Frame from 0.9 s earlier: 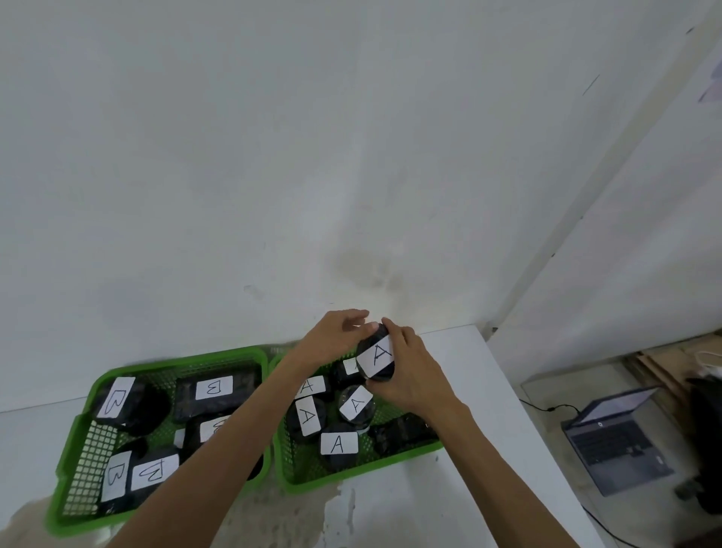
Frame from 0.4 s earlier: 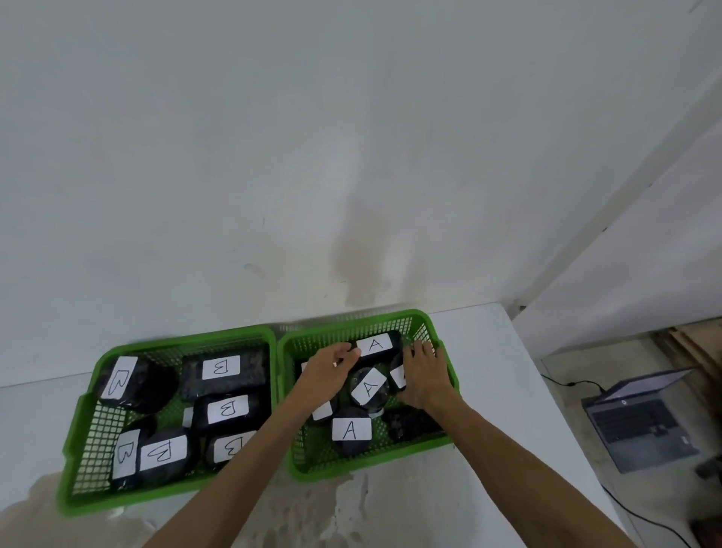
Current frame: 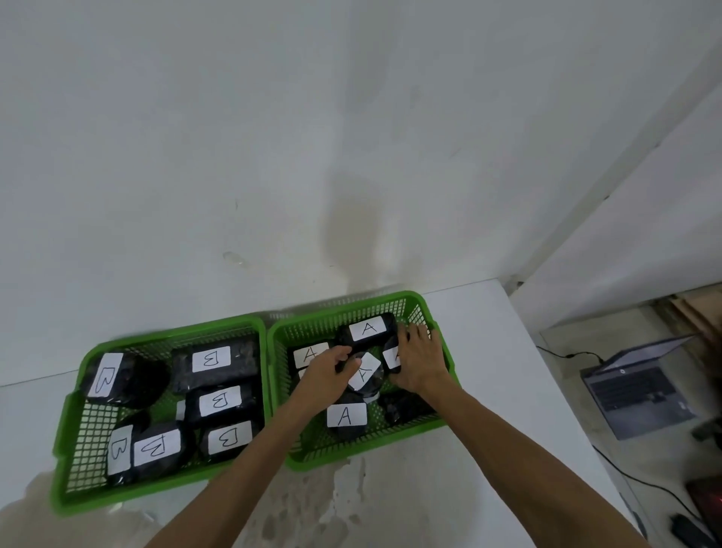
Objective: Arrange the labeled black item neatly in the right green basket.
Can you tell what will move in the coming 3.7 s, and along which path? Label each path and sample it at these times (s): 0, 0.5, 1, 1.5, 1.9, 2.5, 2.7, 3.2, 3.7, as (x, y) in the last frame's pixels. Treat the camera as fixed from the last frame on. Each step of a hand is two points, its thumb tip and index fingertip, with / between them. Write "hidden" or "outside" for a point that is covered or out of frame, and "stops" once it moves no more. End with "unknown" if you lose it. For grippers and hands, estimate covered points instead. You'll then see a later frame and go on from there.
oblong black bottle labeled A: (406, 406) (405, 409) (372, 363) (344, 358) (328, 360) (392, 393) (399, 398) (402, 409) (411, 409)
left hand: (359, 358)/(350, 349) (357, 371)/(350, 357) (346, 370)/(334, 323) (327, 361)/(307, 321) (308, 343)/(312, 340) (332, 380)/(316, 356) (346, 393)/(330, 364) (363, 406)/(351, 375) (407, 384)/(403, 341)
right hand: (385, 371)/(404, 324) (411, 415)/(403, 364) (369, 361)/(377, 350) (352, 303)/(342, 322) (344, 377)/(333, 297) (398, 407)/(395, 365) (410, 412)/(401, 373) (408, 411)/(406, 372) (441, 392)/(444, 386)

